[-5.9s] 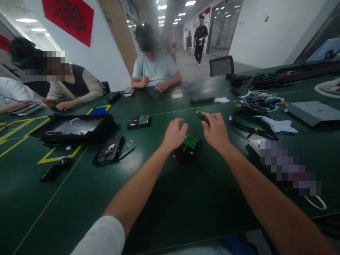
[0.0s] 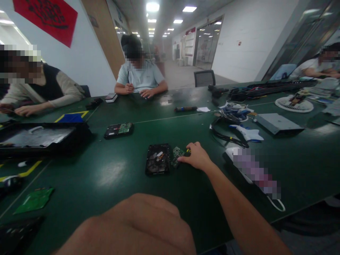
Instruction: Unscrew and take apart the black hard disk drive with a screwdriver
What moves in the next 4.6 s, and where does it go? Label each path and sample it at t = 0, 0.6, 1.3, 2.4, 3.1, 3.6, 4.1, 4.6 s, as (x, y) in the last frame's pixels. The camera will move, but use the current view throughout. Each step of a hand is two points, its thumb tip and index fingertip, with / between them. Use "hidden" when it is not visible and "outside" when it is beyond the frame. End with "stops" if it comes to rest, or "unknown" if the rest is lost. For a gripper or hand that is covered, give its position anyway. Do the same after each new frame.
black and yellow screwdriver: (189, 151) (186, 151) (193, 147) (196, 156) (201, 152) (201, 151) (196, 152) (191, 154)
black hard disk drive: (158, 159) (158, 159) (162, 153) (155, 155) (162, 152) (170, 150) (162, 152) (160, 152)
green circuit board with white label: (178, 156) (180, 152) (185, 153) (182, 152) (187, 142) (189, 132) (184, 144) (177, 157)
right hand: (178, 158)/(187, 148) (177, 156)/(185, 149) (186, 149)/(188, 146) (183, 151)/(186, 144) (190, 140)/(192, 139) (195, 136)/(199, 136) unknown

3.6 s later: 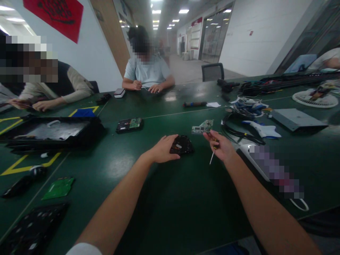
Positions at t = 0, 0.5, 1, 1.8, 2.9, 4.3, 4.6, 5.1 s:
black and yellow screwdriver: (215, 147) (210, 148) (205, 150) (195, 150) (195, 149) (194, 149) stops
black hard disk drive: (181, 145) (173, 147) (171, 147) (165, 146) stops
green circuit board with white label: (202, 127) (197, 139) (191, 153) (180, 150) (179, 146) stops
left hand: (179, 156)/(179, 134) (172, 159)/(166, 136) (169, 156)/(161, 136) (174, 153)/(171, 147) (174, 154)/(174, 148) (175, 158)/(174, 147) stops

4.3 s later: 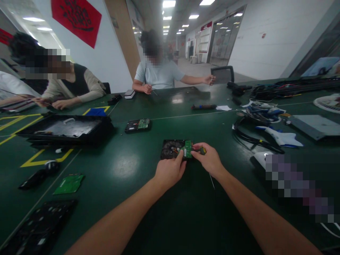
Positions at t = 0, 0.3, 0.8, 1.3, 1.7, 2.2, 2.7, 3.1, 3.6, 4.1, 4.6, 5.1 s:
black and yellow screwdriver: (204, 154) (204, 153) (201, 154) (227, 175) hidden hidden hidden hidden hidden hidden (209, 164) (208, 165)
left hand: (184, 162)/(182, 150) (183, 162)/(181, 150) (184, 162)/(182, 151) (190, 161)/(190, 152) (196, 158)/(190, 151) (194, 161)/(192, 150) (192, 157)/(193, 150) (192, 157)/(193, 150) (192, 157)/(194, 150) (197, 154)/(196, 148) (197, 147)/(196, 149) (193, 147)/(193, 147)
right hand: (192, 150)/(193, 146) (191, 150)/(191, 145) (191, 151)/(190, 147) (211, 143)/(205, 141) (199, 145)/(198, 143) (205, 142)/(203, 143) (205, 144)/(204, 144) (203, 143)/(201, 145) (199, 143)/(199, 144) (205, 140)/(204, 142) (195, 145)/(196, 149) (195, 146)/(195, 149)

